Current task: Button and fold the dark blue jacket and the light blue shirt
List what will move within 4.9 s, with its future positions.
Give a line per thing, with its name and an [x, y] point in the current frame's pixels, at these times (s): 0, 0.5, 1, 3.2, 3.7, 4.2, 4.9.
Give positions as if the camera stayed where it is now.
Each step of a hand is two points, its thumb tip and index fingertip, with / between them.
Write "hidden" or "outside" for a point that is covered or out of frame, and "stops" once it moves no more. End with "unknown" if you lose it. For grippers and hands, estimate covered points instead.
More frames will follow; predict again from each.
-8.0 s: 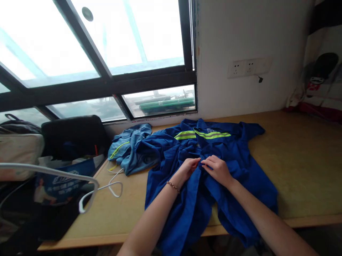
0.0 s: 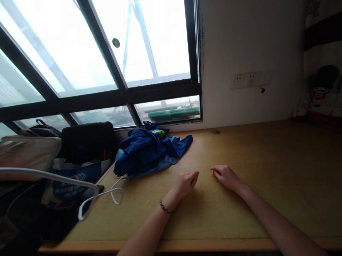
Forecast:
dark blue jacket with reflective stripes: [145, 149] [145, 149] [145, 149] [206, 184] [201, 192] [212, 190] [218, 186]
right hand: [215, 171]/[210, 171] [215, 172]/[210, 171] [216, 171]/[211, 171] [253, 158]/[254, 158] [267, 146]/[263, 145] [238, 172]/[241, 164] [244, 162]/[251, 159]

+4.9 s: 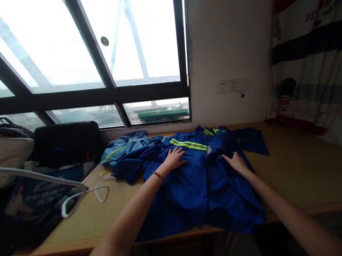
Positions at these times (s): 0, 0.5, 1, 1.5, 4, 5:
left hand: [187, 161]/[187, 153] [183, 158]/[181, 151] [184, 169]/[179, 160] [192, 157]/[190, 159] [194, 154]/[194, 153] [193, 156]/[190, 154]
right hand: [225, 156]/[231, 154] [211, 203]/[203, 195] [228, 184]/[227, 173] outside/[252, 251] [200, 153]/[197, 155] [196, 159]/[196, 154]

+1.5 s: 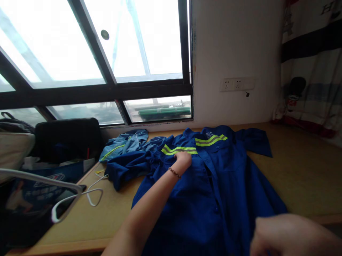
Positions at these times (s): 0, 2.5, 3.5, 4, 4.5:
left hand: [193, 158]/[191, 160] [195, 155]/[195, 154] [194, 157]/[191, 155] [195, 157]/[190, 154] [196, 156]/[193, 153]
right hand: outside [201, 154]/[199, 156] [198, 160]/[197, 155] [198, 160]/[195, 153] [194, 165]/[197, 152]

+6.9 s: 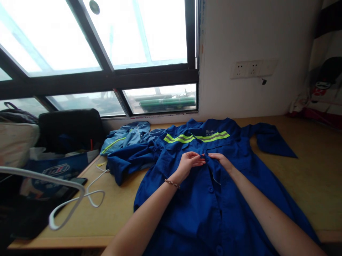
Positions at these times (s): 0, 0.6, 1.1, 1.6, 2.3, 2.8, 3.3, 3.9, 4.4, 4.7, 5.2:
dark blue jacket with reflective stripes: [211, 178] [210, 178] [210, 178] [210, 178] [207, 167] [210, 169] [207, 171] stops
left hand: [201, 156]/[200, 156] [203, 157]/[202, 159] [201, 159]/[196, 157] [201, 159]/[197, 156] [201, 144]/[200, 141] [207, 167]/[209, 163] [205, 165]/[202, 165] [203, 162]/[202, 163] [204, 163]/[201, 162] [203, 162]/[197, 161] [205, 164]/[199, 161]
right hand: [208, 155]/[205, 155] [204, 160]/[205, 162] [202, 162]/[204, 158] [203, 161]/[201, 155] [211, 167]/[207, 164] unknown

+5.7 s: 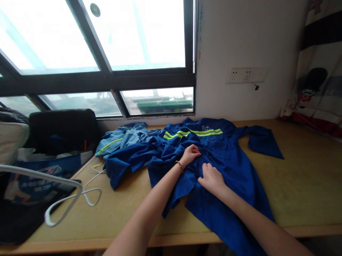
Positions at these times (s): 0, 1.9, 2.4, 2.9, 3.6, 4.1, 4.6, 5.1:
dark blue jacket with reflective stripes: [204, 162] [199, 178] [200, 172] [201, 165] stops
left hand: [202, 155]/[198, 151] [160, 241]/[163, 250] [209, 188]/[209, 184] [205, 181]/[200, 177] [203, 164]/[200, 164] [204, 164]/[202, 167] [202, 165]/[197, 166] [201, 169]/[195, 166]
right hand: [202, 176]/[203, 171] [232, 174]/[222, 172] unknown

